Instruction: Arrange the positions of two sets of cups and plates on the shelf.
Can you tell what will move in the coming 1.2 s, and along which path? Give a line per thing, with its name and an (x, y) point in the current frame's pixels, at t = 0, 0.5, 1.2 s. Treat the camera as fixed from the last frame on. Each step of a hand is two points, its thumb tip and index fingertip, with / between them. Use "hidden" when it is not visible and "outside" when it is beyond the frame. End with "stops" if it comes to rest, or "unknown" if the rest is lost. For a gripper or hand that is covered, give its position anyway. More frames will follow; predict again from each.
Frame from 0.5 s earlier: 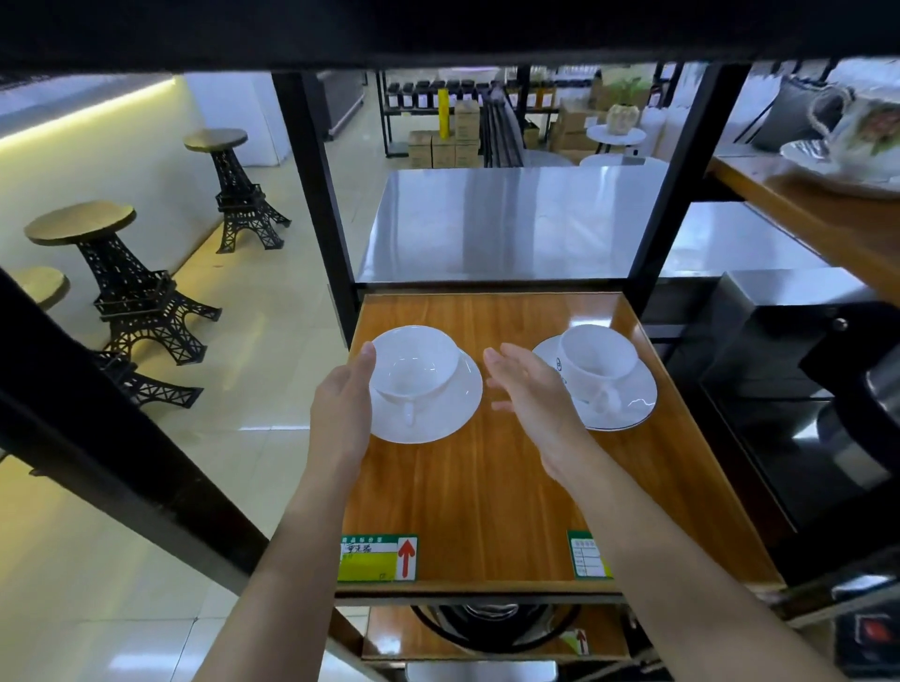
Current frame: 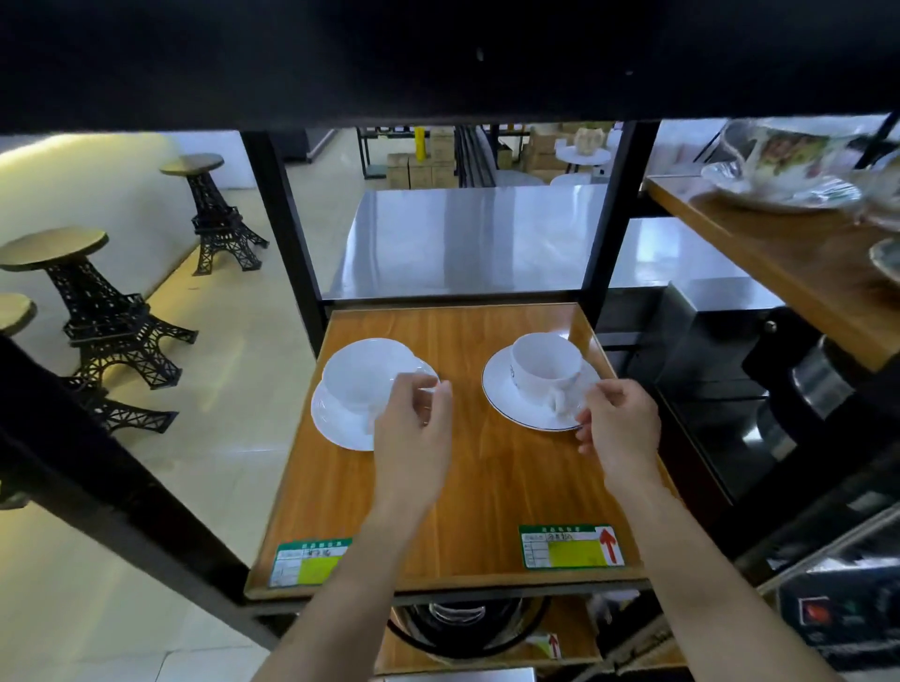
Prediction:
left hand: (446, 379)/(442, 377) (525, 410)/(509, 400) (507, 413)/(494, 405)
right hand: (593, 382)/(590, 377) (581, 400)/(584, 390) (570, 407)/(578, 387)

